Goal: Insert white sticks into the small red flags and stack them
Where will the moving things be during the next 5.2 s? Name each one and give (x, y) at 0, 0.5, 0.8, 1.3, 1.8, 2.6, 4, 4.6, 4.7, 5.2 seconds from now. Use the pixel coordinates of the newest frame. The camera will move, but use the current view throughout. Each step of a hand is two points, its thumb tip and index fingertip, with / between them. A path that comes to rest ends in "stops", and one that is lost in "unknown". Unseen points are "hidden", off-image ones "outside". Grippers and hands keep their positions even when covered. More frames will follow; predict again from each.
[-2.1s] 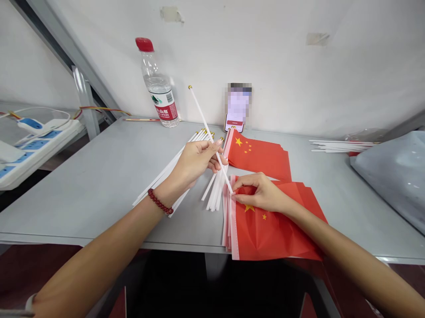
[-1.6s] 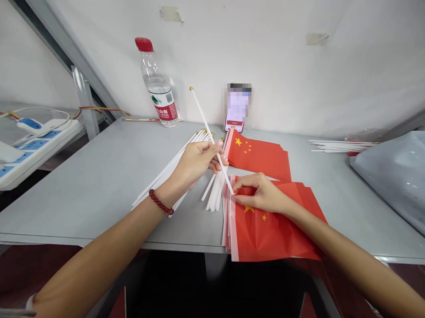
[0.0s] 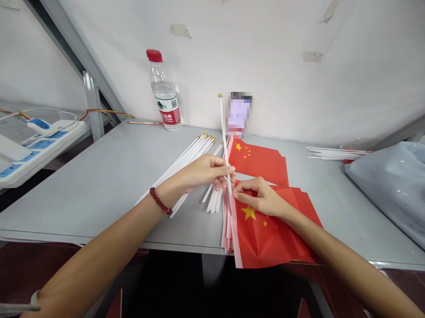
white stick with gold tip: (226, 157) (223, 180) (233, 202) (233, 237) (250, 168) (223, 164) stops
small red flag with yellow stars: (274, 230) (275, 245) (275, 230) (270, 212) (281, 177) (257, 161) stops
small red flag with yellow stars: hidden hidden hidden hidden (273, 222) (273, 222) (271, 225) (253, 244) (254, 244) (256, 239)
left hand: (238, 167)/(235, 176) (216, 142)/(205, 117) (235, 169)/(229, 134) (239, 196)/(248, 165) (230, 186)/(218, 198) (220, 178)/(207, 177) (216, 141)/(212, 146) (222, 144)/(219, 147) (222, 143)/(219, 148) (216, 139)/(215, 142)
right hand: (235, 196)/(238, 205) (235, 210)/(239, 218) (236, 196)/(239, 204) (248, 173)/(249, 183) (294, 143)/(291, 146) (237, 201)/(239, 185) (237, 197)/(238, 197) (234, 195)/(239, 199) (233, 195)/(238, 201) (237, 193)/(238, 200)

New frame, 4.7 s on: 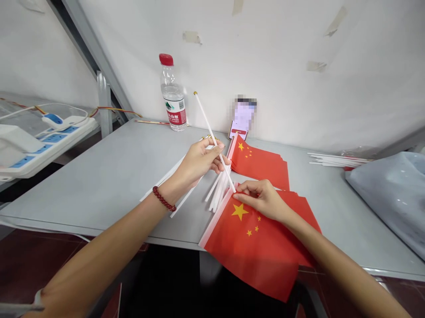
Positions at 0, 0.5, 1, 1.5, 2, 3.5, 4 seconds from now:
white stick with gold tip: (215, 143) (209, 136) (220, 146) (220, 147) (221, 153) stops
left hand: (226, 144)/(223, 149) (222, 140)/(220, 143) (230, 147)/(228, 151) (232, 148)/(229, 152) (235, 153)/(227, 157) stops
right hand: (235, 195)/(239, 201) (239, 193)/(239, 200) (239, 205)/(234, 207) (238, 206)/(233, 209) (235, 210)/(231, 214) (234, 207)/(238, 217) (233, 208)/(235, 217)

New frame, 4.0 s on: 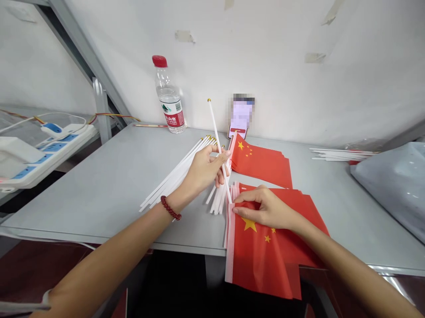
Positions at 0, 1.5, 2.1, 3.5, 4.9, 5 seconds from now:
white stick with gold tip: (220, 153) (223, 149) (232, 159) (236, 194) (242, 234) (234, 197)
small red flag with yellow stars: (264, 247) (265, 249) (270, 248) (289, 234) (284, 216) (276, 205)
left hand: (234, 151)/(226, 156) (239, 157)/(226, 165) (245, 177)/(242, 183) (225, 159)/(208, 132) (250, 182)/(252, 169) (250, 184)/(254, 172)
right hand: (235, 210)/(238, 219) (236, 208)/(243, 219) (239, 200)/(250, 212) (245, 202)/(257, 210) (265, 163)/(264, 170) (272, 156)/(269, 162)

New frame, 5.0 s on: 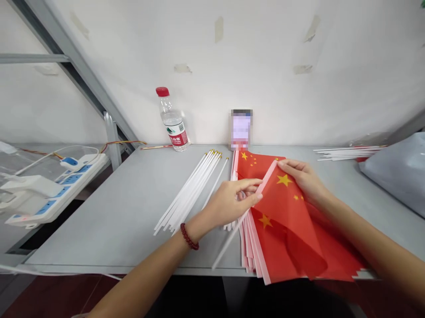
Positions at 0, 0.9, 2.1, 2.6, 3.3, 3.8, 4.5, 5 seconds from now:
white stick with gold tip: (247, 210) (231, 183) (231, 185) (231, 185) hidden hidden hidden hidden
small red flag with yellow stars: (291, 215) (267, 172) stops
white stick with gold tip: hidden hidden hidden (212, 185) (217, 161) (240, 162) (229, 161) (236, 165)
small red flag with yellow stars: (282, 259) (282, 259) (282, 259) (301, 244) (304, 248) (299, 244) (303, 245) (302, 246)
left hand: (261, 195)/(263, 182) (234, 180)/(238, 176) (218, 187)/(212, 191) (214, 166)/(211, 173) (219, 157)/(212, 159) (252, 185)/(251, 189) (243, 169)/(240, 178) (248, 172)/(246, 181)
right hand: (278, 165)/(276, 170) (290, 160)/(289, 158) (257, 221)/(261, 212) (260, 200)/(263, 210) (253, 215)/(256, 214) (252, 220)/(251, 209) (256, 220)/(258, 222) (257, 221)/(259, 224)

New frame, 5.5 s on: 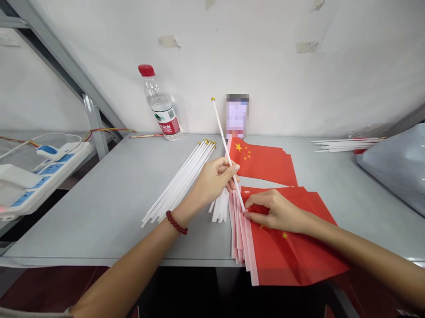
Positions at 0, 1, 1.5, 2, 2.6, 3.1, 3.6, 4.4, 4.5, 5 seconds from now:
white stick with gold tip: (229, 158) (236, 170) (243, 208) (256, 234) (241, 226) (216, 179) (223, 173) stops
small red flag with yellow stars: (293, 243) (299, 255) (302, 256) (304, 252) (292, 214) (259, 167) (261, 162) stops
left hand: (241, 164)/(238, 173) (246, 178)/(244, 182) (242, 183)/(242, 184) (238, 166)/(238, 157) (255, 202)/(254, 188) (223, 169)/(221, 170) (225, 169)/(222, 165) (199, 177)/(198, 183) (199, 179)/(199, 185) (206, 179)/(199, 182)
right hand: (248, 213)/(251, 218) (248, 218)/(257, 226) (251, 226)/(259, 232) (251, 216)/(259, 223) (269, 164)/(268, 171) (268, 166)/(275, 154) (252, 188)/(251, 186) (245, 207)/(250, 196) (244, 211)/(247, 198) (245, 212)/(247, 198)

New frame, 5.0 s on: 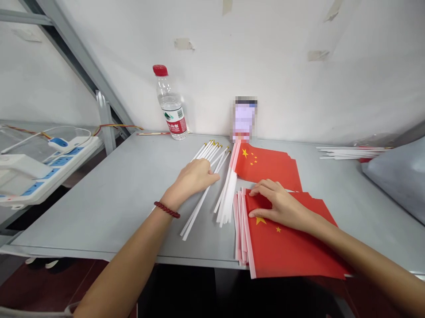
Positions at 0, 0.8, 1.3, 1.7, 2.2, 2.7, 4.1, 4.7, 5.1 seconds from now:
white stick with gold tip: hidden (219, 153) (221, 142) (223, 143) (223, 156) (227, 161) (233, 164) (231, 164) (229, 162)
small red flag with yellow stars: (292, 237) (292, 237) (293, 238) (294, 239) (296, 245) (296, 245) (297, 246) (299, 251) (297, 251)
left hand: (212, 179)/(206, 181) (224, 145)/(219, 152) (234, 156)/(226, 154) (237, 152)/(234, 158) (233, 150)/(228, 158) (237, 153)/(232, 162) (245, 159)/(237, 165) (244, 159)/(235, 165) (243, 158)/(233, 164)
right hand: (251, 214)/(253, 200) (252, 208)/(250, 197) (242, 216)/(257, 206) (246, 211)/(251, 205) (251, 216)/(249, 218) (252, 217)/(250, 218) (252, 219)/(250, 222) stops

